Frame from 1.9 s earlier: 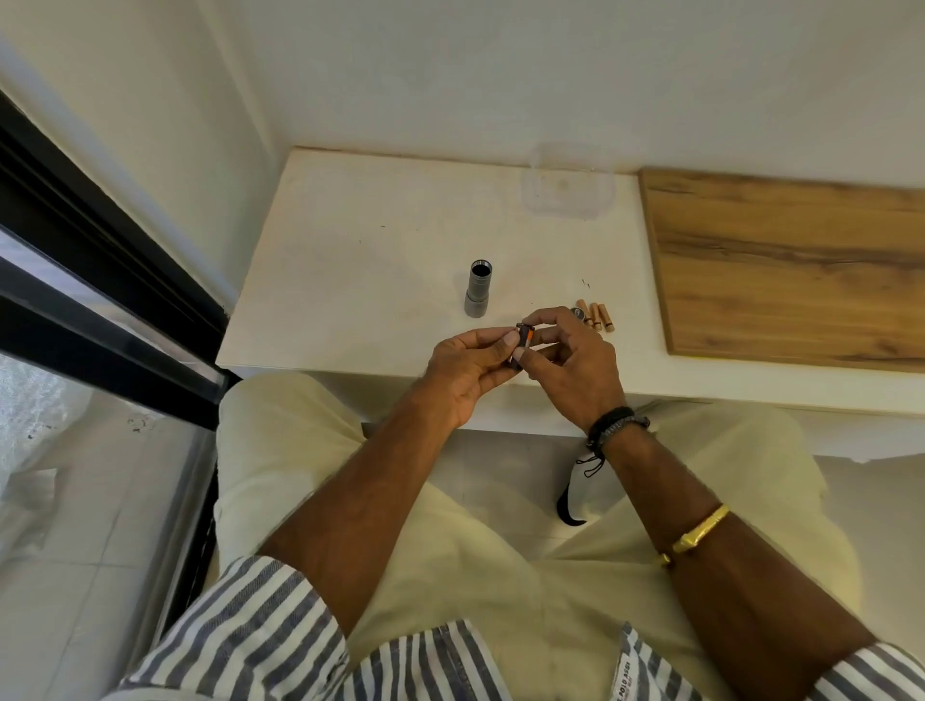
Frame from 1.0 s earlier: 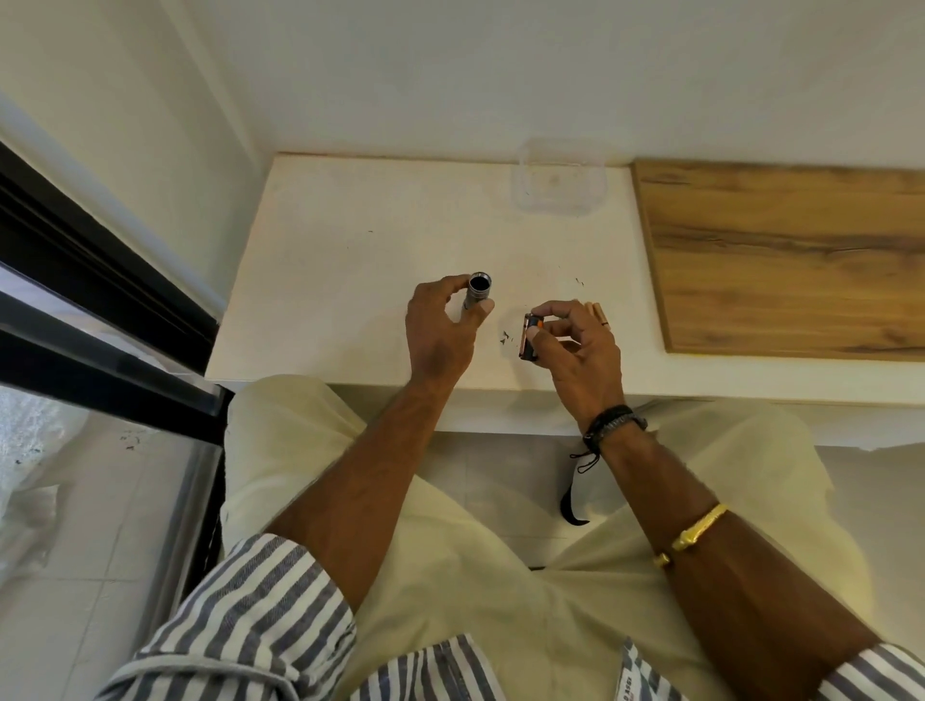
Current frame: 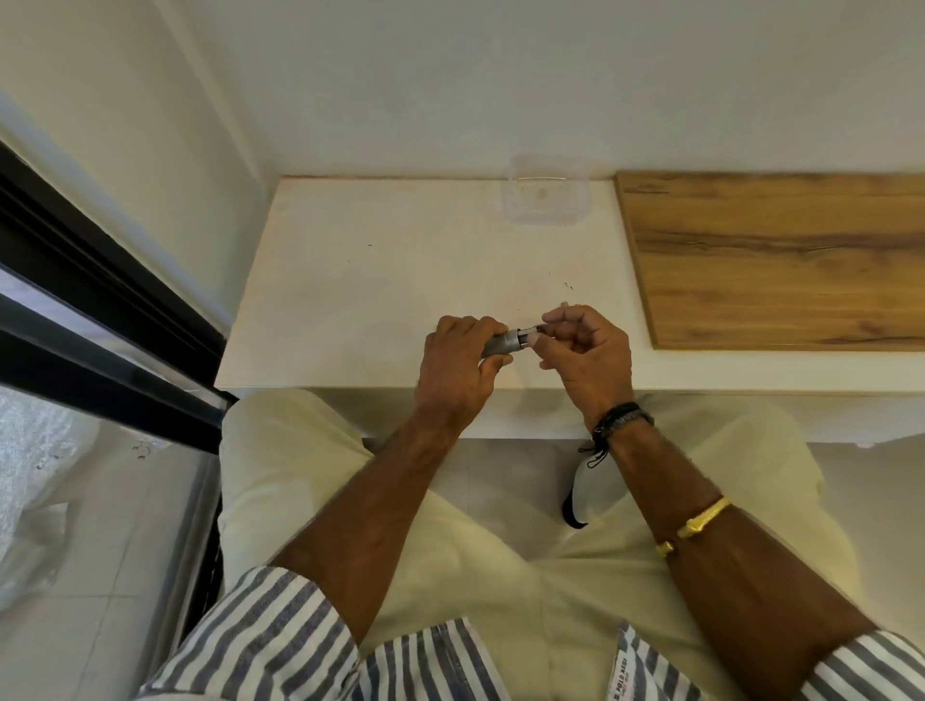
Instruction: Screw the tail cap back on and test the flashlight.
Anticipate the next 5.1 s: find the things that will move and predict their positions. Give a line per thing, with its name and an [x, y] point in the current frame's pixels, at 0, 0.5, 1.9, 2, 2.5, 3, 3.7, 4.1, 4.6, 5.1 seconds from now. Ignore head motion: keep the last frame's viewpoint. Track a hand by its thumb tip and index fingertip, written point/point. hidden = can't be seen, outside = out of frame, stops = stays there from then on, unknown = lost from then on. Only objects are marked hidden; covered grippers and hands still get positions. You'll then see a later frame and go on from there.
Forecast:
silver tail cap: hidden [559, 314] [521, 327] [517, 332] [520, 338] stops
left hand: [510, 353]/[500, 333] [512, 351]/[504, 332] [494, 348]/[488, 327] [494, 349]/[490, 328] [497, 355]/[494, 333] [496, 356]/[495, 336] [491, 354]/[490, 332] [497, 356]/[495, 335] stops
right hand: [536, 338]/[546, 324] [550, 319]/[554, 315] [519, 339]/[524, 315] [515, 345]/[520, 318] [515, 350]/[517, 325] [514, 346]/[516, 334] [514, 345]/[512, 328] [515, 329]/[519, 324] [523, 321]/[530, 351] [519, 330]/[526, 349]

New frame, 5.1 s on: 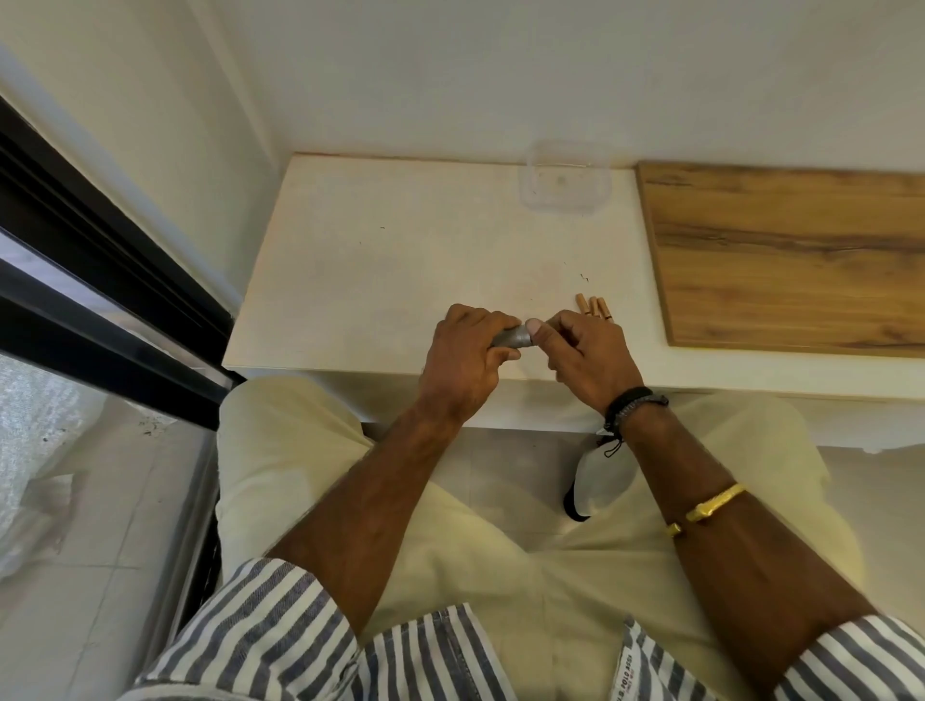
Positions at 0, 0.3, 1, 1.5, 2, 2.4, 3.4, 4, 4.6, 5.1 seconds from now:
silver flashlight body: [506, 338] [502, 338] [505, 337] [508, 340] [506, 339] [510, 340] [510, 335] [566, 339] [568, 330] [569, 330]
silver tail cap: [533, 334] [530, 332] [532, 333] [535, 337] [533, 333] [536, 337] [531, 325] [606, 325] [614, 319] [615, 319]
left hand: [512, 347]/[511, 327] [507, 344]/[508, 324] [508, 347]/[509, 327] [514, 347]/[516, 328] [511, 346]/[509, 324] [513, 346]/[515, 327] [512, 340]/[517, 328] [405, 286]/[460, 297] [401, 276]/[468, 292] [404, 281]/[467, 292]
right hand: [534, 321]/[540, 341] [522, 338]/[529, 312] [525, 345]/[529, 317] [537, 320]/[543, 345] [533, 340]/[530, 320] [540, 319]/[536, 328] [519, 326]/[525, 326] [602, 315]/[586, 299] [610, 315]/[598, 307] [609, 316]/[600, 310]

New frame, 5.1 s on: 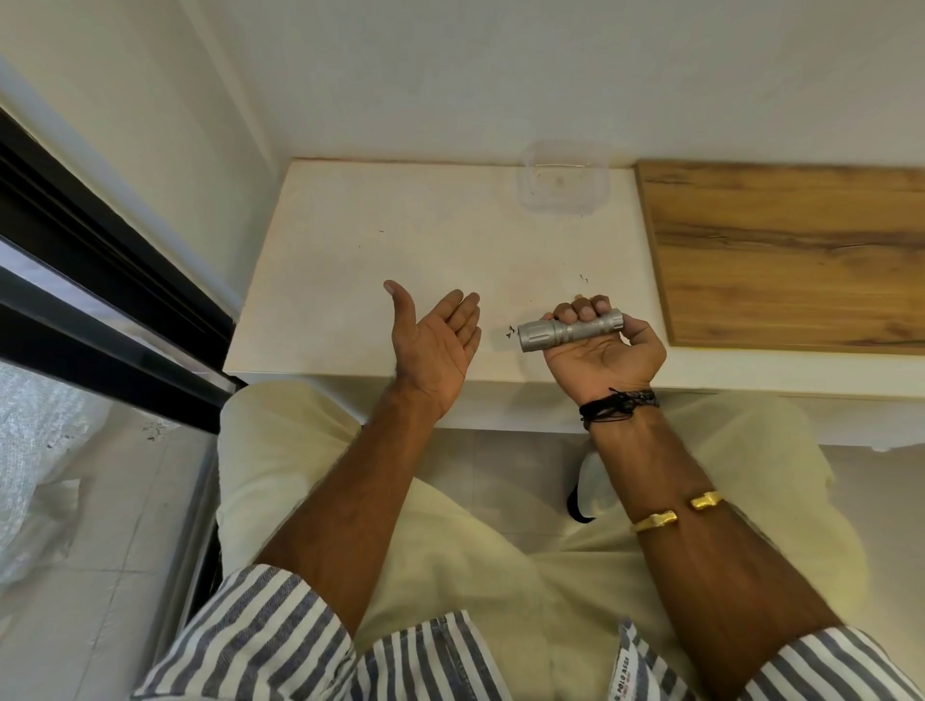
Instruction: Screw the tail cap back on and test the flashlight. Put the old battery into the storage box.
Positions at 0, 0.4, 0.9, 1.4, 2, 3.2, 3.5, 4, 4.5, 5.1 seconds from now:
silver flashlight body: [568, 331] [567, 329] [569, 307] [576, 282] [588, 296] [583, 322] [548, 320] [521, 310] [478, 240] [454, 159]
silver tail cap: [614, 319] [614, 316] [598, 286] [626, 281] [638, 292] [628, 304] [579, 291] [535, 289] [484, 217] [456, 138]
left hand: [402, 284]/[466, 294] [404, 281]/[470, 296] [391, 281]/[458, 292] [384, 283]/[451, 290] [387, 283]/[453, 295] [479, 293]/[478, 293] [525, 345]/[517, 319] [513, 336]/[505, 314] [477, 265]/[469, 249] [458, 183]/[453, 179]
right hand: [609, 317]/[599, 311] [609, 310]/[597, 308] [562, 296]/[575, 285] [578, 276]/[605, 263] [609, 279]/[606, 274] [630, 292]/[606, 296] [555, 295]/[550, 284] [513, 293]/[514, 276] [474, 241]/[480, 216] [453, 157]/[459, 137]

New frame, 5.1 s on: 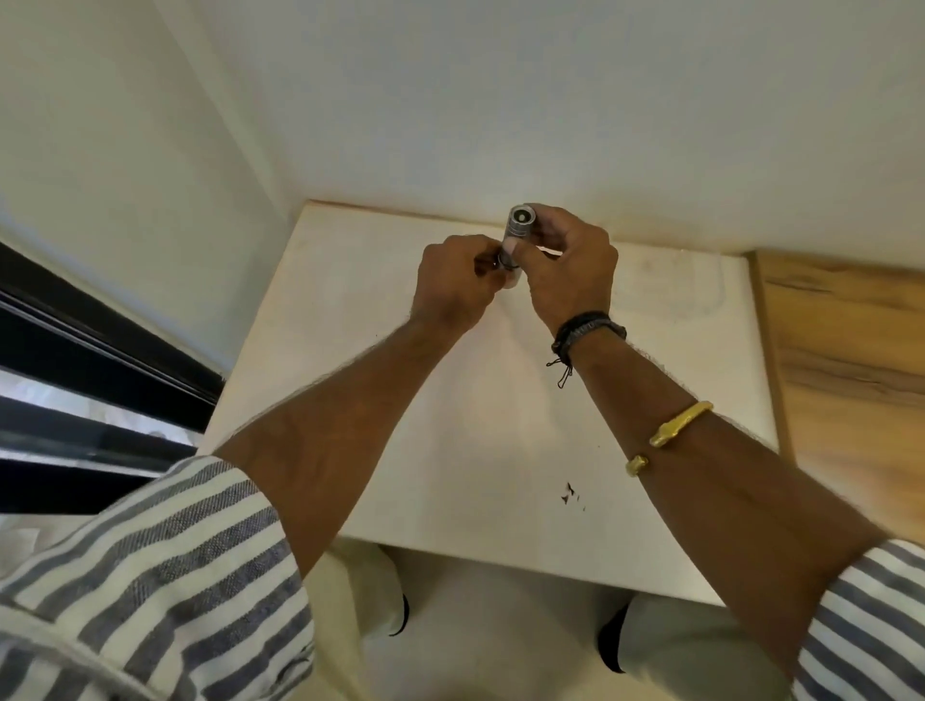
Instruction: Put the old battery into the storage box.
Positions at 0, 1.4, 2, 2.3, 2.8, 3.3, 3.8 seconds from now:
silver flashlight body: [515, 240] [513, 203] stops
silver tail cap: [522, 217] [520, 171] stops
copper-colored battery: [675, 472] [675, 472] [675, 472] [675, 472] [668, 481] [649, 481] [664, 336]
pair of copper-colored batteries: [702, 485] [702, 485] [702, 485] [702, 485] [699, 473] [689, 474] [700, 324]
left hand: [515, 270]/[509, 261] [514, 222]/[496, 205] [579, 338]/[566, 318] [655, 439]/[644, 412] [658, 477]/[665, 458] [642, 471]/[643, 460] [660, 330]/[656, 321]
right hand: [514, 243]/[526, 213] [522, 213]/[541, 186] [656, 339]/[658, 323] [720, 431]/[726, 418] [688, 467]/[713, 457] [681, 473]/[687, 466] [697, 324]/[693, 320]

